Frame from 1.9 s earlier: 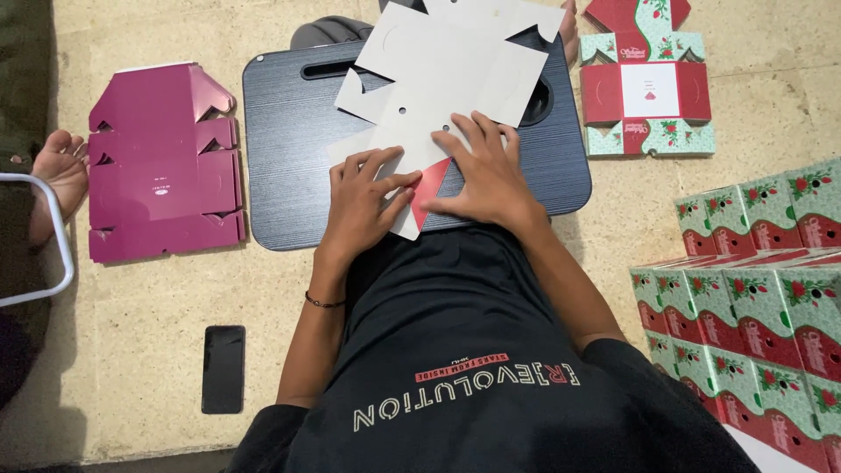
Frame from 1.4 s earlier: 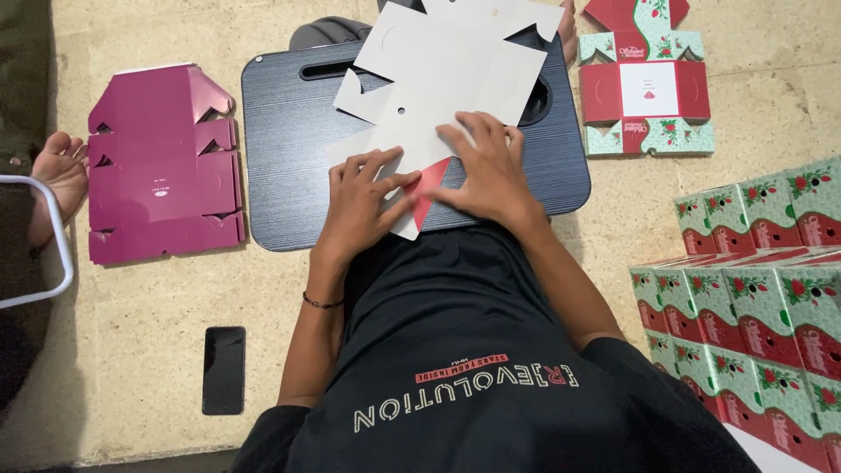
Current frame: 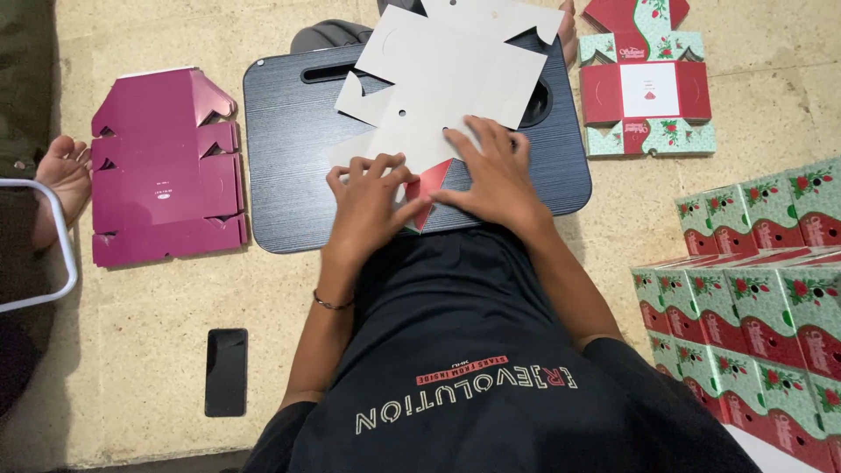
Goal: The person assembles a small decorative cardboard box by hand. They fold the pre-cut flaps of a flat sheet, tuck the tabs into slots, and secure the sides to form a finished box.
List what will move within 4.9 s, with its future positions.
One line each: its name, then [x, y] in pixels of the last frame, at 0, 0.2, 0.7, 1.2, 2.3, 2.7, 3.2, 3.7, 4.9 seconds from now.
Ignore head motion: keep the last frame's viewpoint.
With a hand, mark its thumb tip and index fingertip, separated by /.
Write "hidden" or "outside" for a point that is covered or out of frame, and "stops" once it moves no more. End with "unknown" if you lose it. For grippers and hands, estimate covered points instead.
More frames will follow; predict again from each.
red and green cardboard box blank with white inside: [444, 97] [443, 97] [477, 109] [478, 110] [453, 111] [453, 110] [454, 110] [455, 110] [437, 122]
left hand: [424, 201]/[412, 185] [432, 204]/[415, 177] [403, 203]/[412, 192] [409, 213]/[443, 170] [406, 195]/[419, 182] [405, 195]/[419, 187] [415, 188]/[425, 181] [417, 189]/[428, 175] [394, 209]/[400, 192]
right hand: [432, 197]/[447, 134] [467, 180]/[480, 120] [472, 166]/[464, 134] [447, 180]/[453, 127] [440, 173]/[442, 141] [448, 168]/[447, 131] [439, 177]/[441, 140] [444, 174]/[453, 133] [483, 144]/[500, 92]

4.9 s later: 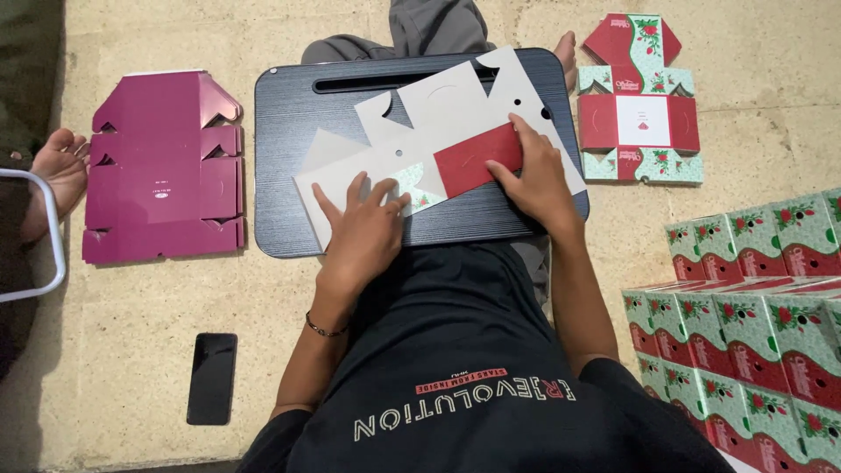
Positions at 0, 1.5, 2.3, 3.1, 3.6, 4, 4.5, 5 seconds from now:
red and green cardboard box blank with white inside: [447, 138] [435, 138] [436, 137] [433, 137] [412, 145] [411, 150] [404, 156] [377, 170]
left hand: [401, 220]/[407, 204] [450, 217]/[436, 169] [449, 217]/[441, 172] [440, 213]/[438, 179] [414, 191]/[406, 189] [410, 193]/[411, 180] [430, 186]/[424, 177] [436, 194]/[455, 167]
right hand: [489, 162]/[508, 114] [492, 167]/[525, 116] [488, 169]/[518, 120] [535, 201]/[551, 138] [532, 160]/[529, 140] [503, 197]/[502, 123] [505, 148]/[503, 133] [468, 164]/[487, 131]

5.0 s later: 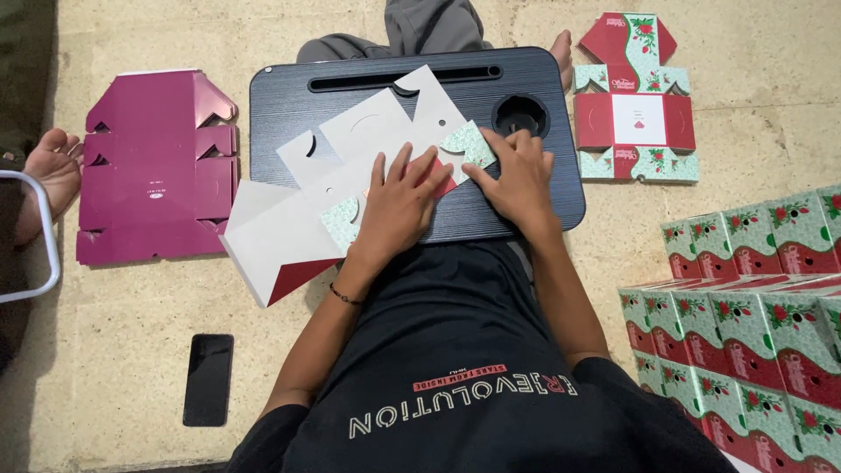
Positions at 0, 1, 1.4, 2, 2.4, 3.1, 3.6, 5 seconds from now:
red and green cardboard box blank with white inside: [374, 171] [373, 173] [375, 171] [373, 172] [374, 172] [376, 171] [382, 174] [439, 120]
left hand: [433, 194]/[453, 167] [444, 200]/[451, 168] [446, 203]/[450, 173] [445, 204]/[449, 172] [445, 203]/[450, 172] [446, 207]/[448, 175] [451, 220]/[456, 179] [408, 174]/[421, 166]
right hand: [466, 165]/[484, 131] [470, 163]/[485, 142] [477, 157]/[489, 141] [476, 157]/[494, 132] [474, 164]/[497, 145] [467, 165]/[489, 150] [487, 173]/[499, 169] [507, 180]/[518, 163]

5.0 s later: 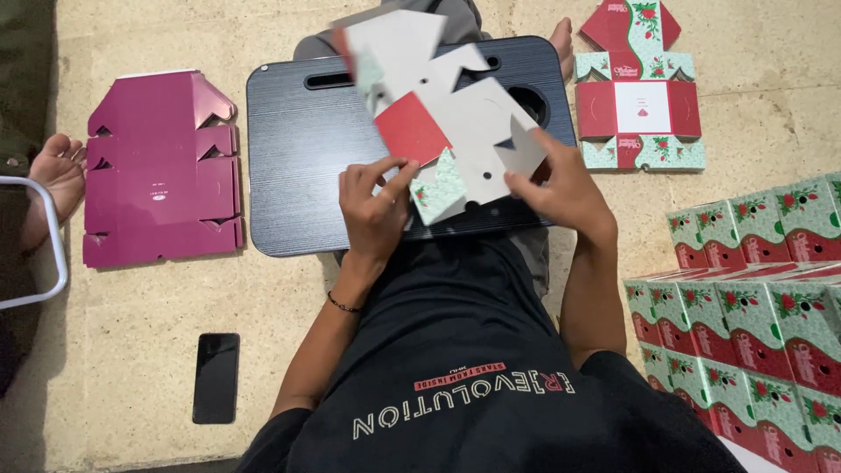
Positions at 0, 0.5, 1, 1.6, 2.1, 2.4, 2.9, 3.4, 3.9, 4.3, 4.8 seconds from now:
red and green cardboard box blank with white inside: [434, 116] [453, 143] [454, 143] [456, 135] [456, 133] [456, 135] stops
left hand: [405, 171]/[417, 163] [399, 182]/[401, 165] [387, 187]/[403, 168] [417, 204]/[406, 165] [416, 202]/[402, 167] [414, 199]/[400, 169] [411, 194]/[399, 170] stops
right hand: [505, 174]/[516, 157] [422, 249]/[419, 218] [417, 232]/[421, 210] [412, 230]/[422, 184] [423, 215]/[430, 172] [418, 221]/[424, 170] [414, 227]/[418, 174] [422, 218]/[426, 167] [433, 202]/[438, 156] [421, 221]/[435, 163] [469, 182]/[481, 137]

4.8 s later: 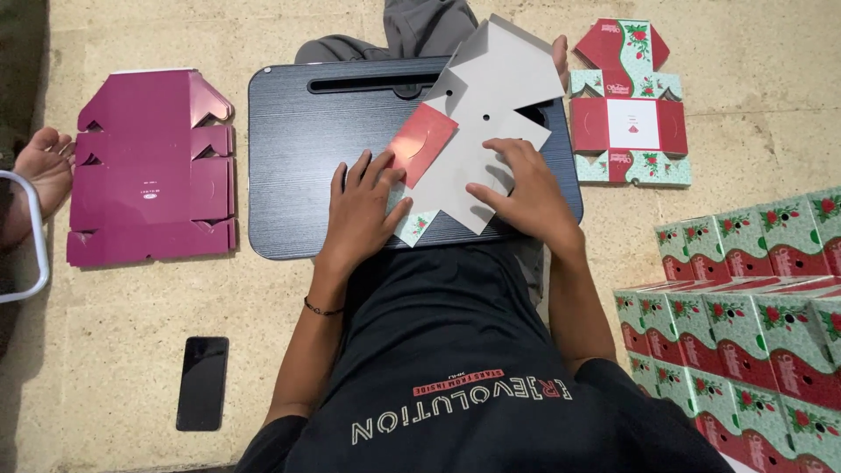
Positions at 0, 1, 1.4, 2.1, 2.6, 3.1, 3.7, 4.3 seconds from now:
right hand: [472, 188]/[484, 145] [436, 193]/[450, 152] [472, 170]/[487, 136] [449, 192]/[464, 146] [434, 206]/[448, 165] [448, 184]/[452, 150] [446, 188]/[448, 149] [462, 180]/[469, 141]

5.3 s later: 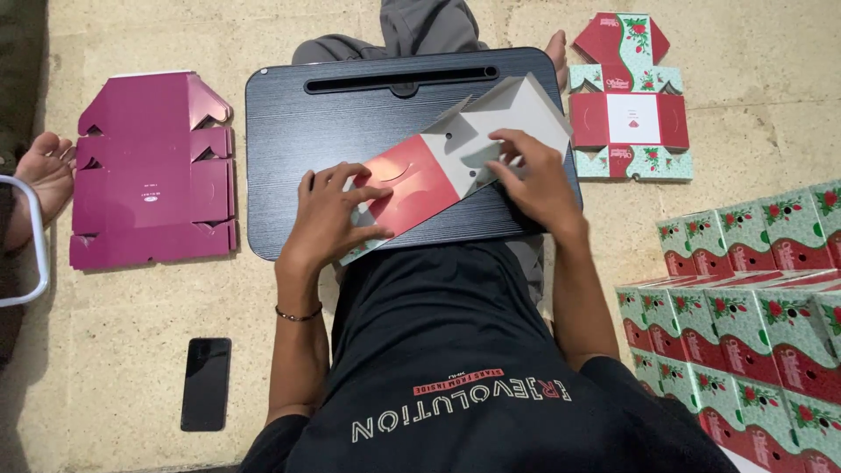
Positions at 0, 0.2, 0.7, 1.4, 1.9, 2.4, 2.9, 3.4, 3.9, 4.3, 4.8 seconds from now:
red and green cardboard box blank with white inside: [431, 171] [425, 173] [424, 173] [422, 170] [418, 171] [418, 172] [417, 172] [418, 172] [406, 171] [394, 177] [394, 177]
left hand: [391, 234]/[387, 196] [377, 232]/[377, 199] [369, 199]/[382, 164] [419, 188]/[431, 157] [437, 192]/[449, 165] [439, 192]/[448, 166] [439, 193]/[447, 166] [439, 194]/[447, 168] [426, 193]/[434, 169] [416, 204]/[422, 181] [416, 204]/[421, 180]
right hand: [489, 166]/[489, 134] [464, 170]/[470, 142] [454, 171]/[468, 152] [451, 173]/[463, 154] [473, 170]/[483, 139] [458, 180]/[471, 142] [450, 185]/[462, 148] [445, 190]/[460, 152] [514, 195]/[515, 152] [494, 155]/[503, 134] [477, 166]/[510, 111]

